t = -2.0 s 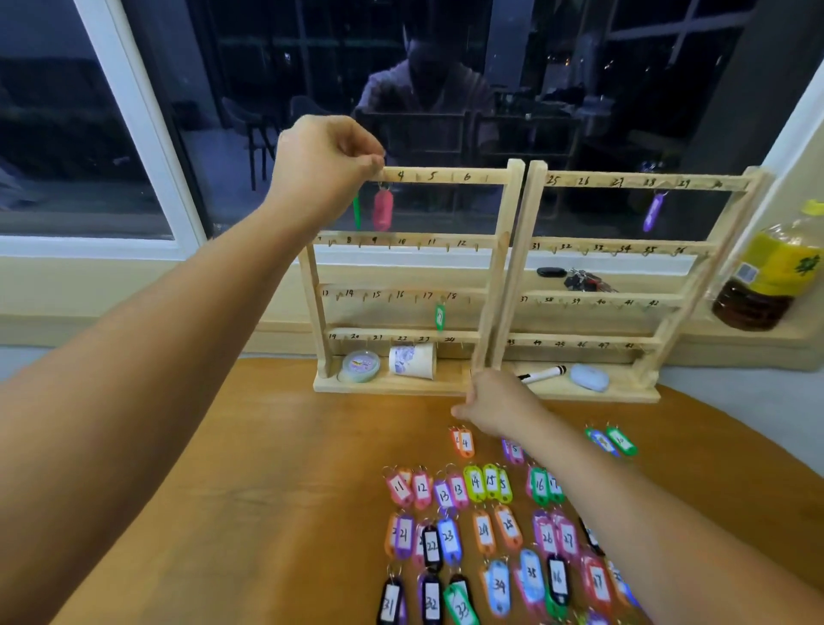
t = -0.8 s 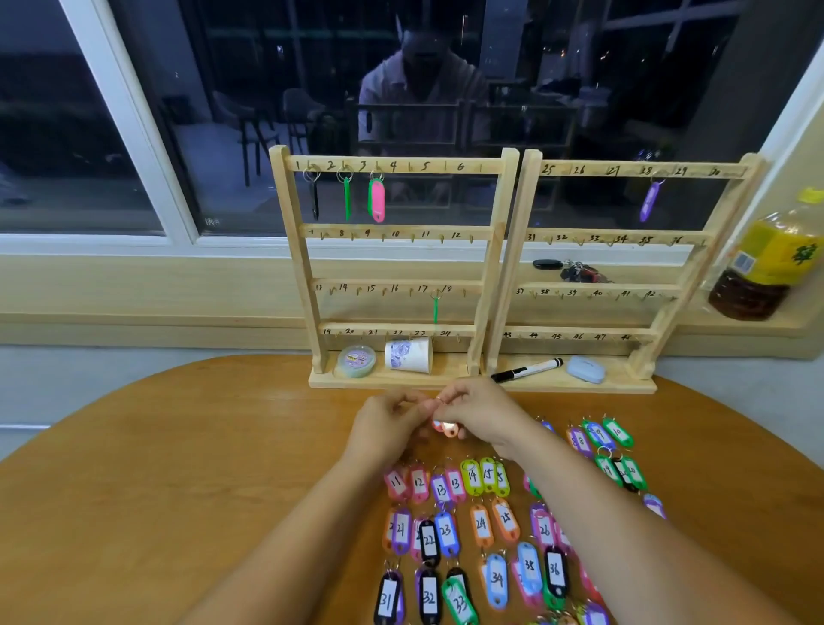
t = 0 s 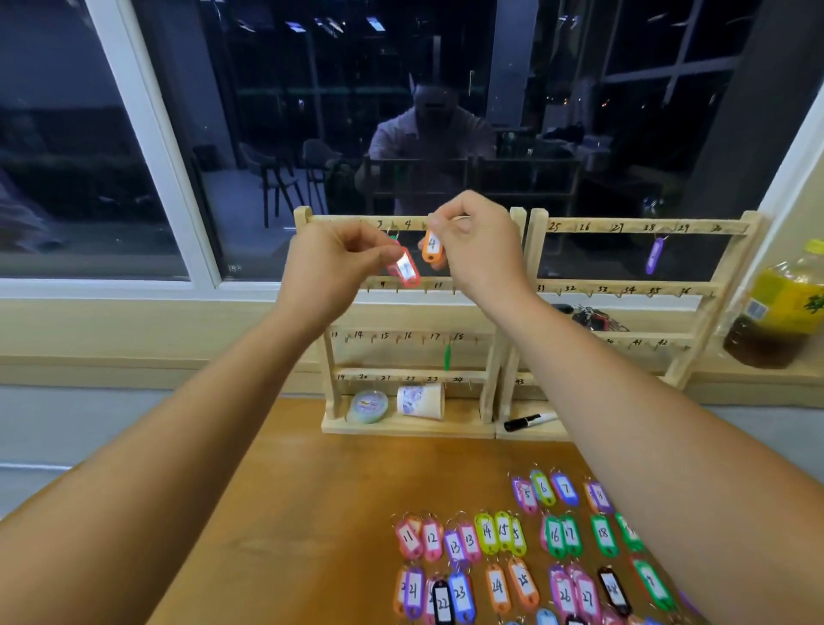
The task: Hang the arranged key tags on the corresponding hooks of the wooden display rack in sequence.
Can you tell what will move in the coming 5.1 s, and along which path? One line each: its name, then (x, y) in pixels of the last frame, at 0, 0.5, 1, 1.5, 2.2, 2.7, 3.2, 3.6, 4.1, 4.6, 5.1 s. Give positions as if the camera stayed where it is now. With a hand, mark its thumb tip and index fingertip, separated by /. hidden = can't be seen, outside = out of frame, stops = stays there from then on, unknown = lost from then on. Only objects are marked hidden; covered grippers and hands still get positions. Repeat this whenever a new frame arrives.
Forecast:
red key tag number 4: (404, 267) (421, 242) (434, 243) (429, 257) stops
purple key tag number 5: (520, 492) (520, 492) (520, 492) (520, 492) (521, 493) (507, 496) (498, 472) (503, 449) (452, 364) (445, 246) (451, 242)
pink key tag number 5: (528, 497) (528, 497) (528, 497) (528, 497) (526, 500) (513, 497) (501, 460) (518, 449) (513, 357) (488, 303) (465, 254)
left hand: (398, 247)/(395, 252) (423, 206)/(425, 215) (432, 210)/(430, 217) (463, 295)/(459, 288) (476, 485)/(480, 486) (473, 485)/(478, 484) (483, 444)/(489, 439) (492, 424)/(495, 420) (447, 347)/(445, 337) (439, 215)/(444, 218) (460, 210)/(461, 217)
right hand: (439, 216)/(437, 224) (434, 216)/(427, 224) (487, 250)/(480, 234) (536, 437)/(539, 448) (511, 491)/(537, 491) (505, 504)/(513, 497) (491, 458)/(490, 450) (512, 421)/(504, 427) (512, 328)/(502, 335) (470, 216)/(468, 224) (468, 254)/(478, 229)

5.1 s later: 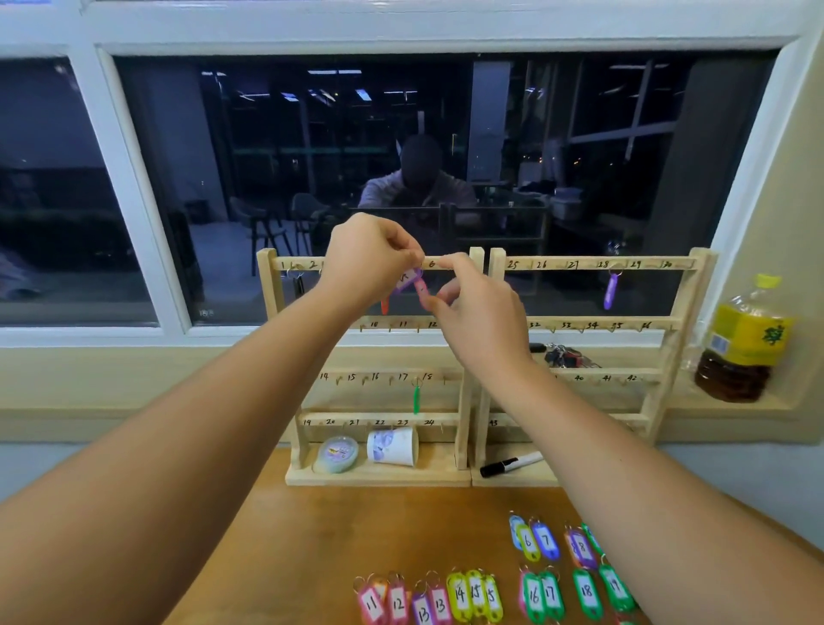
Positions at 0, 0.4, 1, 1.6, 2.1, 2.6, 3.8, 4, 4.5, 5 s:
purple key tag number 5: (408, 280) (429, 291) (434, 301) stops
light blue key tag number 6: (518, 530) (518, 530) (518, 530) (523, 535) (506, 521) (469, 479) (449, 300) (462, 274) (469, 277) (473, 284)
yellow key tag number 6: (528, 541) (528, 541) (528, 541) (541, 545) (523, 534) (484, 486) hidden hidden (468, 304) (458, 294)
left hand: (417, 249)/(419, 256) (421, 255)/(425, 258) (468, 482)/(467, 485) (472, 499)/(473, 502) (462, 493)/(462, 492) (458, 468)/(461, 464) (447, 276)/(454, 278) (458, 248)/(466, 253) (467, 248)/(469, 255) (470, 256)/(468, 263)
right hand: (427, 291)/(435, 267) (496, 376)/(493, 368) (546, 526)/(553, 519) (534, 545)/(548, 536) (509, 533)/(517, 523) (472, 474)/(477, 479) (474, 266)/(471, 272) (463, 275)/(472, 275) (468, 286)/(469, 272) (526, 344)/(521, 325)

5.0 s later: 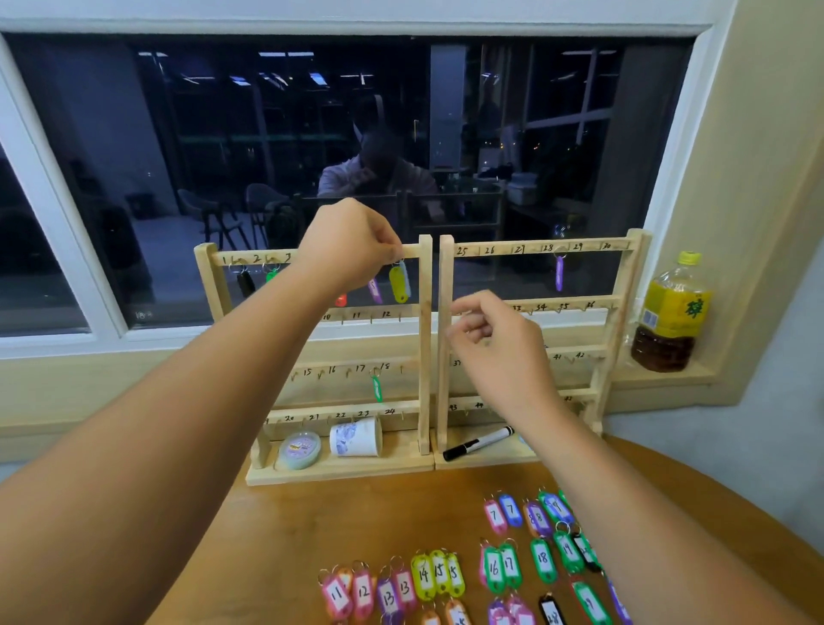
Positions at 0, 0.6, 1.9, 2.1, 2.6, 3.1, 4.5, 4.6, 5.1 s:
blue key tag number 7: (511, 510) (511, 510) (504, 508) (506, 508) (469, 505) (327, 515) (238, 347) (239, 351) (243, 354)
pink key tag number 7: (496, 515) (496, 515) (494, 508) (495, 508) (466, 507) (349, 506) hidden hidden (255, 352)
left hand: (401, 245)/(400, 251) (392, 237)/(398, 246) (388, 517)/(394, 511) (389, 523)/(394, 516) (403, 523)/(406, 516) (338, 486)/(340, 479) (243, 320)/(247, 324) (245, 326)/(246, 327) (255, 365)/(247, 370)
right hand: (458, 330)/(452, 311) (509, 442)/(506, 433) (494, 508)/(504, 501) (495, 510)/(512, 505) (470, 508)/(476, 509) (346, 495)/(341, 489) (267, 316)/(266, 320) (274, 322)/(266, 325) (274, 362)/(263, 326)

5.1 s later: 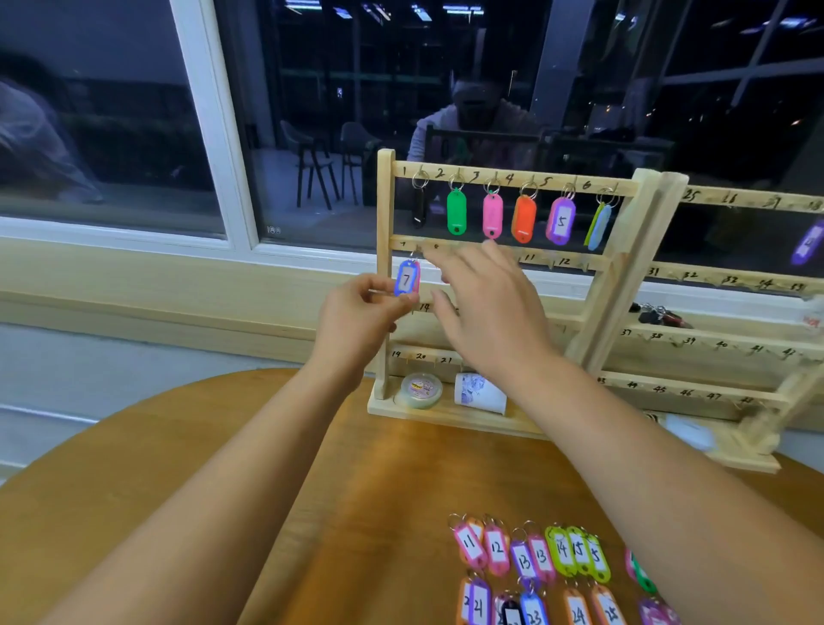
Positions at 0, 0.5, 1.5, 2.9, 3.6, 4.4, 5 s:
blue key tag number 7: (407, 278) (424, 281) hidden hidden hidden hidden hidden
orange key tag number 8: hidden hidden (668, 514) (603, 529) (446, 346) (441, 287) (447, 278)
purple key tag number 8: hidden hidden (685, 522) (638, 513) (504, 341) (461, 262) (446, 283)
left hand: (415, 293)/(402, 297) (515, 442)/(516, 443) (578, 509)/(583, 515) (612, 513)/(608, 505) (453, 325)/(444, 319) (441, 265)/(428, 255) (465, 354)/(453, 356)
right hand: (442, 292)/(435, 252) (614, 433)/(606, 428) (670, 515)/(687, 516) (637, 510)/(624, 507) (501, 325)/(494, 338) (462, 245)/(454, 262) (490, 328)/(489, 345)

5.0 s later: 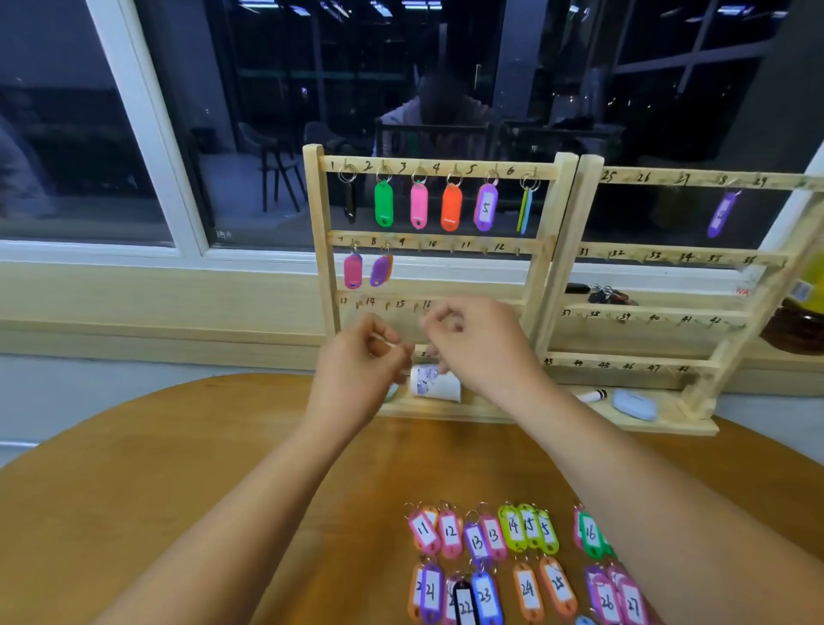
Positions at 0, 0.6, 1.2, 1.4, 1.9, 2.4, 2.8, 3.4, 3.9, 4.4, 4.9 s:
green key tag number 9: (652, 476) (652, 476) (645, 473) (637, 473) (626, 475) (605, 464) (541, 450) (428, 381) (401, 270) (413, 257) (423, 244)
blue key tag number 9: (663, 483) (663, 483) (657, 478) (649, 478) (641, 480) (628, 467) (559, 437) (462, 362) (422, 264) (426, 273) (425, 272)
left hand: (407, 344)/(394, 347) (543, 459)/(552, 464) (551, 476)/(552, 481) (554, 476)/(552, 482) (552, 474)/(554, 480) (553, 468)/(552, 467) (537, 424)/(534, 416) (435, 356)/(414, 359) (399, 258)/(393, 248) (410, 229)/(413, 215) (414, 226)/(425, 218)
right hand: (428, 316)/(428, 333) (672, 464)/(671, 472) (650, 479)/(669, 489) (639, 477)/(656, 488) (627, 487)/(640, 478) (614, 475)/(629, 466) (546, 448)/(548, 432) (456, 336)/(452, 342) (430, 238)/(420, 248) (432, 252)/(418, 253) (487, 303)/(468, 282)

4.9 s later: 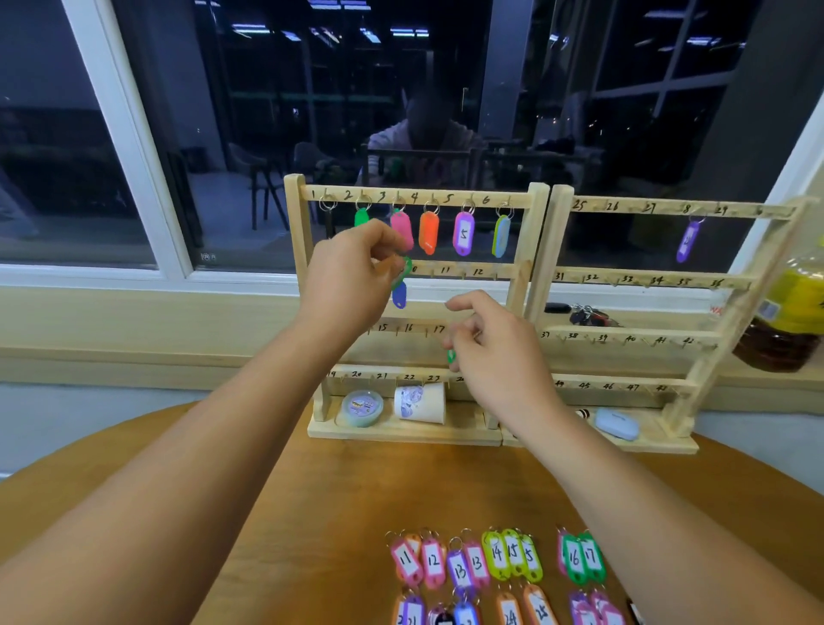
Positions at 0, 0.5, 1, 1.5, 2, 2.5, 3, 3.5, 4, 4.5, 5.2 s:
green key tag number 9: (403, 269) (399, 275) (399, 300) (399, 300) (399, 300) (399, 300) (399, 300) (399, 300) hidden hidden hidden
green key tag number 10: (665, 503) (665, 503) (665, 503) (665, 503) (661, 500) (596, 459) (506, 451) (473, 392) (455, 341) (439, 297) (428, 294)
green key tag number 10: hidden hidden hidden hidden hidden (588, 459) (498, 453) (447, 385) (424, 299) (426, 297) (420, 293)
left hand: (393, 253)/(404, 245) (395, 252)/(404, 255) (399, 245)/(405, 244) (474, 380)/(477, 388) (489, 469)/(493, 476) (506, 464)/(511, 469) (485, 431)/(493, 452) (433, 373)/(433, 357) (417, 278)/(425, 270) (423, 270)/(433, 267) (424, 282)/(417, 272)
right hand: (465, 328)/(447, 307) (481, 348)/(463, 348) (517, 362)/(501, 360) (653, 473)/(650, 479) (652, 500)/(672, 500) (596, 456)/(601, 448) (504, 446)/(505, 431) (468, 368)/(457, 364) (437, 264)/(433, 268) (442, 294)/(437, 260) (464, 327)/(455, 299)

